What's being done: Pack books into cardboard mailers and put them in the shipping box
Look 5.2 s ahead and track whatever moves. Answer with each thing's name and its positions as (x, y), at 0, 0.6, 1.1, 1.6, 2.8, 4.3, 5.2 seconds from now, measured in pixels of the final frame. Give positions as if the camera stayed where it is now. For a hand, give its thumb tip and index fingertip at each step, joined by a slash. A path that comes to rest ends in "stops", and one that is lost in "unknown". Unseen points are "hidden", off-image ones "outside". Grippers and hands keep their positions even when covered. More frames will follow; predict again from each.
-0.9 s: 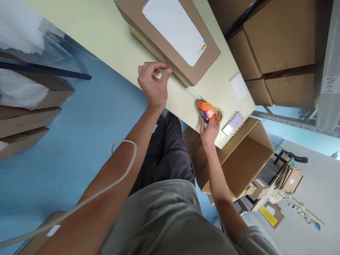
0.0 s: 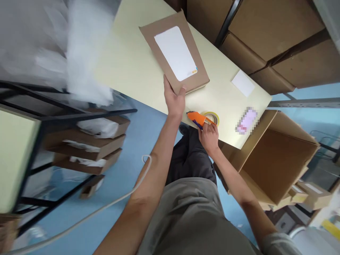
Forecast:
brown cardboard mailer box: (175, 55) (184, 61) (196, 67) (192, 85) (188, 80) (190, 87) (187, 87)
orange and blue tape dispenser: (202, 119) (218, 131) (230, 95) (206, 108) (223, 119) (227, 108) (227, 97)
left hand: (186, 83)/(171, 68) (184, 82)/(174, 70) (194, 88)/(189, 79) (172, 88)/(172, 65) (206, 97)/(203, 82) (203, 114)/(201, 102) (205, 113)/(201, 102)
right hand: (199, 126)/(201, 127) (213, 136)/(216, 137) (229, 96)/(227, 99) (206, 115)/(205, 114) (220, 127)/(223, 122) (220, 112)/(225, 108) (221, 98)/(223, 98)

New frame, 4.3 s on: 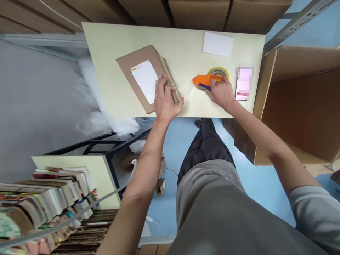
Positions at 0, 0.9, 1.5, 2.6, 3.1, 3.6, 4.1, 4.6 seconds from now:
brown cardboard mailer box: (149, 79) (147, 82) (149, 86) (153, 90) (140, 69) (149, 77) (151, 76) (151, 74)
orange and blue tape dispenser: (210, 79) (206, 67) (206, 70) stops
left hand: (186, 98)/(178, 88) (188, 97)/(178, 88) (179, 95)/(172, 85) (148, 59)/(139, 48) (102, 58)/(108, 58) (146, 73)/(118, 57) (139, 68)/(120, 58) (134, 70)/(128, 68)
right hand: (204, 87)/(210, 81) (199, 73)/(204, 71) (184, 108)/(183, 100) (184, 101)/(179, 108) (163, 69)/(176, 70) (153, 72)/(182, 73) (164, 67)/(181, 74) (161, 70)/(175, 73)

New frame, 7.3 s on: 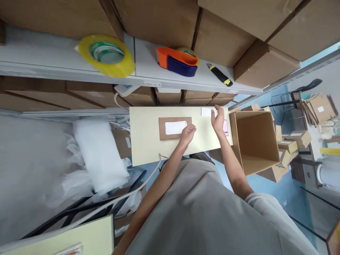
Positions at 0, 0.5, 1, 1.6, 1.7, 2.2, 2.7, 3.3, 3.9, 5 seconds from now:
white shipping label: (207, 112) (207, 112) (206, 112) (200, 111) (199, 111) (199, 111) (203, 112) (204, 126) (205, 130) (168, 150)
left hand: (195, 129)/(195, 126) (202, 118)/(200, 115) (202, 116)/(202, 116) (197, 105)/(195, 111) (194, 106)/(194, 112) (194, 108)/(193, 113) (200, 110)/(199, 117) (196, 125)/(192, 131) (205, 135)/(204, 132) (168, 154)/(167, 148)
right hand: (214, 109)/(214, 105) (213, 118)/(213, 117) (213, 115)/(211, 115) (205, 117)/(201, 111) (204, 117)/(201, 110) (203, 117)/(199, 109) (204, 116)/(200, 109) (214, 126)/(211, 130) (203, 134)/(201, 136) (169, 150)/(172, 150)

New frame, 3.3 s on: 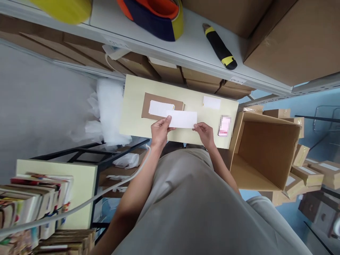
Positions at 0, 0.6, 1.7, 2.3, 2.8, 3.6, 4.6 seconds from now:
white shipping label: (182, 119) (154, 127) (89, 138) (78, 131) (87, 111) (100, 106) (164, 125)
left hand: (172, 115)/(171, 121) (155, 135)/(159, 129) (81, 144)/(102, 134) (77, 125)/(92, 127) (98, 122)/(98, 126) (102, 122)/(114, 120) (156, 132)/(155, 127)
right hand: (194, 124)/(194, 127) (151, 133)/(160, 133) (102, 137)/(114, 138) (84, 136)/(98, 137) (89, 99)/(105, 104) (97, 94)/(122, 104) (174, 116)/(178, 119)

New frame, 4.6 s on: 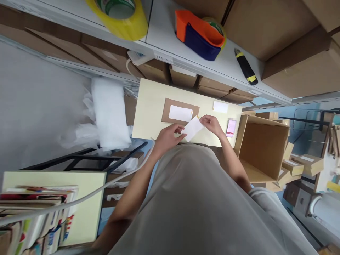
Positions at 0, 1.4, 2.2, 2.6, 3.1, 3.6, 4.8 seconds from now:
white shipping label: (192, 128) (178, 132) (179, 127) (181, 116) stops
left hand: (185, 134)/(183, 130) (175, 129)/(173, 127) (169, 123)/(169, 123) (169, 114)/(169, 115) (170, 112)/(171, 113) (171, 111)/(171, 112) (170, 114)/(171, 115)
right hand: (199, 120)/(200, 122) (188, 144)/(185, 144) (190, 135)/(190, 136) (190, 116)/(192, 120) (191, 116)/(191, 118) (190, 114)/(192, 117) (191, 117)/(190, 119)

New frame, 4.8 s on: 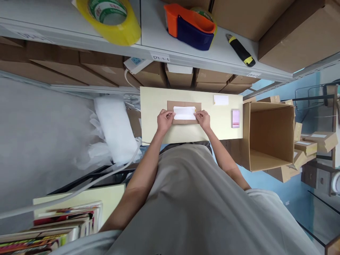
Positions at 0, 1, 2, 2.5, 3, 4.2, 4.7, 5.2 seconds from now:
brown cardboard mailer box: (184, 113) (184, 113) (184, 113) (184, 113) (183, 113) (185, 122) (201, 126) (231, 125)
white shipping label: (184, 113) (185, 113) (184, 112) (184, 113) (183, 110) hidden (200, 126) (225, 115)
left hand: (174, 114)/(175, 115) (177, 110)/(174, 110) (186, 121)/(182, 111) (182, 127)/(175, 115) unknown
right hand: (194, 113)/(194, 115) (194, 111)/(193, 109) (187, 118)/(186, 109) (189, 124)/(197, 114) (195, 124)/(197, 120) (199, 121)/(202, 123) (211, 138)/(210, 137) (236, 129)/(231, 135)

